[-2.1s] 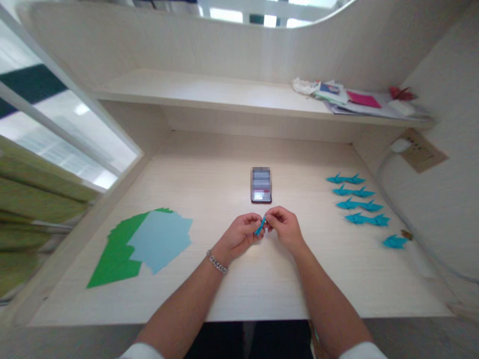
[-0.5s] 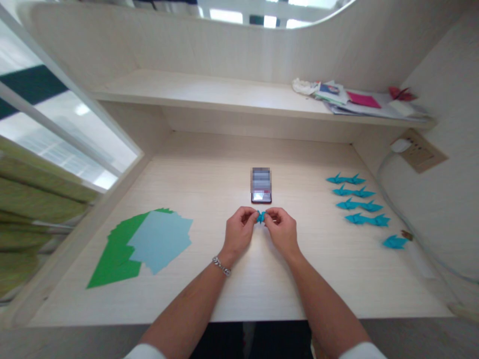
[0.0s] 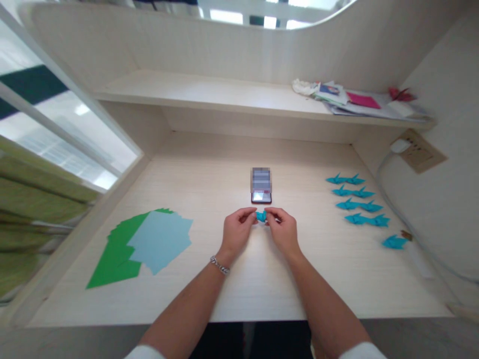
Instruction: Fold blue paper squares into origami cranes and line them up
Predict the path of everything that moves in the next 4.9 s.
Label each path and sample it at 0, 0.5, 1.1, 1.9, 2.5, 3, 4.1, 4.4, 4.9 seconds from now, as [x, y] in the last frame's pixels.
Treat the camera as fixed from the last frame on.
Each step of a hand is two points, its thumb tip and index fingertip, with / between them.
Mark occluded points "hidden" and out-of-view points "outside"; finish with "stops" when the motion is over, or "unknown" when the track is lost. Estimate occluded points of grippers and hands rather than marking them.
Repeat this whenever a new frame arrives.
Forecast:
left hand: [257, 214]/[256, 209] [255, 212]/[253, 208] [260, 217]/[257, 213] [262, 222]/[261, 233] [260, 220]/[258, 229] [258, 221]/[257, 228] [257, 217]/[254, 226] [260, 219]/[259, 227] [251, 219]/[249, 232]
right hand: [269, 214]/[265, 210] [270, 212]/[271, 205] [264, 218]/[264, 221] [263, 222]/[266, 226] [269, 217]/[270, 224] [272, 217]/[272, 225] [279, 205]/[277, 223] [271, 211]/[273, 218] [271, 211]/[274, 218]

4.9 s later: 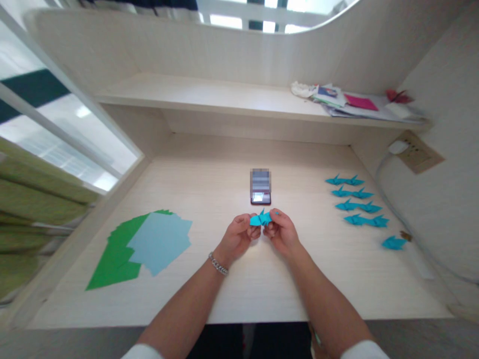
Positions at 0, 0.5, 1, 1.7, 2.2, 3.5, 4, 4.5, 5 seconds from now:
blue origami crane: [262, 218] [263, 215] [263, 215] [262, 207] [278, 201] [367, 236] stops
left hand: [251, 220]/[248, 233] [244, 217]/[245, 229] [253, 215]/[251, 222] [254, 214]/[254, 221] [255, 215]/[251, 229] [261, 217]/[258, 221] stops
right hand: [270, 212]/[273, 219] [273, 210]/[273, 217] [279, 204]/[275, 218] [267, 215]/[265, 214] [283, 208]/[282, 208] [374, 245]/[371, 242] [372, 245]/[370, 242] stops

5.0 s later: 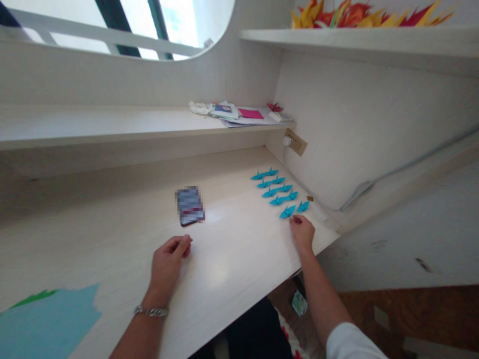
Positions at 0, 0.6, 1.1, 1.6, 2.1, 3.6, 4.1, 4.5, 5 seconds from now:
light blue paper square: hidden hidden hidden hidden hidden [63, 325] [188, 267] [199, 257] [200, 257]
left hand: [190, 239]/[192, 243] [190, 239]/[191, 244] [190, 239]/[191, 244] [189, 239]/[191, 247] [184, 266]/[186, 266] [58, 357]/[54, 337] [170, 277]/[168, 270] [185, 262]/[177, 249] [184, 262]/[183, 263]
right hand: [292, 219]/[293, 216] [307, 213]/[309, 212] [304, 210]/[305, 208] [306, 212]/[308, 211] [249, 240]/[247, 241] [217, 232]/[220, 230] [196, 257]/[202, 262] [210, 244]/[215, 246] [213, 243]/[215, 242]

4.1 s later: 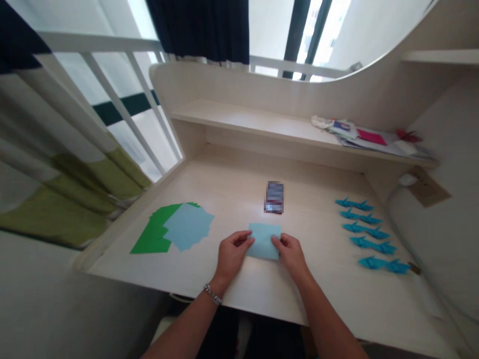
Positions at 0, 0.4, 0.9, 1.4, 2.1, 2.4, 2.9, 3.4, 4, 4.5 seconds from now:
light blue paper square: [264, 241] [270, 240] [270, 240] [271, 239] [274, 224] [271, 222] [273, 224] stops
left hand: [253, 240]/[252, 233] [260, 236]/[259, 223] [261, 236]/[258, 236] [267, 238]/[264, 225] [271, 223]/[270, 219] stops
right hand: [272, 238]/[272, 245] [281, 236]/[283, 240] [283, 236]/[284, 237] [283, 247]/[278, 241] [283, 234]/[280, 232] [281, 221]/[280, 220] stops

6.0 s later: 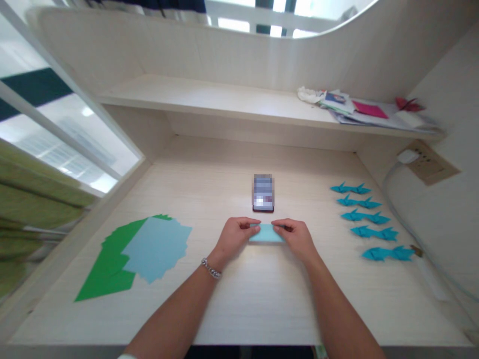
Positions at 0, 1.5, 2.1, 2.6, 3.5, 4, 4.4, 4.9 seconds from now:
light blue paper square: [266, 233] [257, 242] [259, 237] [257, 234] [255, 227] [264, 219] stops
left hand: [260, 229]/[260, 224] [262, 228]/[261, 227] [259, 223]/[259, 222] [257, 221]/[256, 222] [253, 216]/[252, 215] [261, 224]/[261, 227] stops
right hand: [276, 229]/[272, 224] [266, 224]/[263, 219] [267, 219]/[271, 216] [266, 217]/[264, 223] [258, 224]/[258, 227] [267, 218]/[267, 221] [268, 218]/[266, 221] [264, 220]/[263, 225]

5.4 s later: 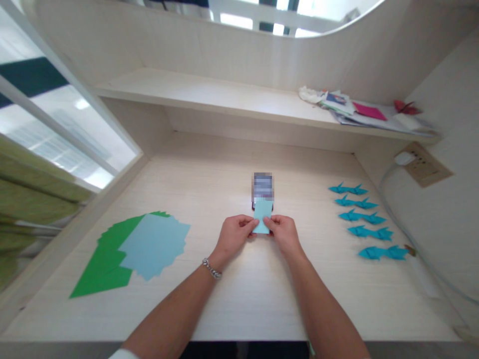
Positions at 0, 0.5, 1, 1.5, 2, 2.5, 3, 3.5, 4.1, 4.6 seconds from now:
light blue paper square: [263, 216] [254, 215] [247, 233] [250, 233] [256, 237] [245, 223] [261, 242] [264, 239] [260, 244] [251, 238]
left hand: [258, 221]/[259, 225] [255, 220]/[253, 221] [249, 216]/[243, 211] [251, 217]/[249, 218] [257, 222]/[257, 222] [242, 209]/[241, 210] [258, 232]/[261, 234] [259, 234]/[261, 237] [263, 234]/[264, 232] [258, 227]/[257, 223]
right hand: [264, 219]/[263, 225] [260, 221]/[260, 227] [255, 235]/[257, 240] [260, 233]/[262, 239] [259, 228]/[258, 230] [270, 226]/[269, 228] [264, 227]/[264, 228] [269, 223]/[269, 223] [265, 223]/[264, 226] [263, 229]/[263, 227]

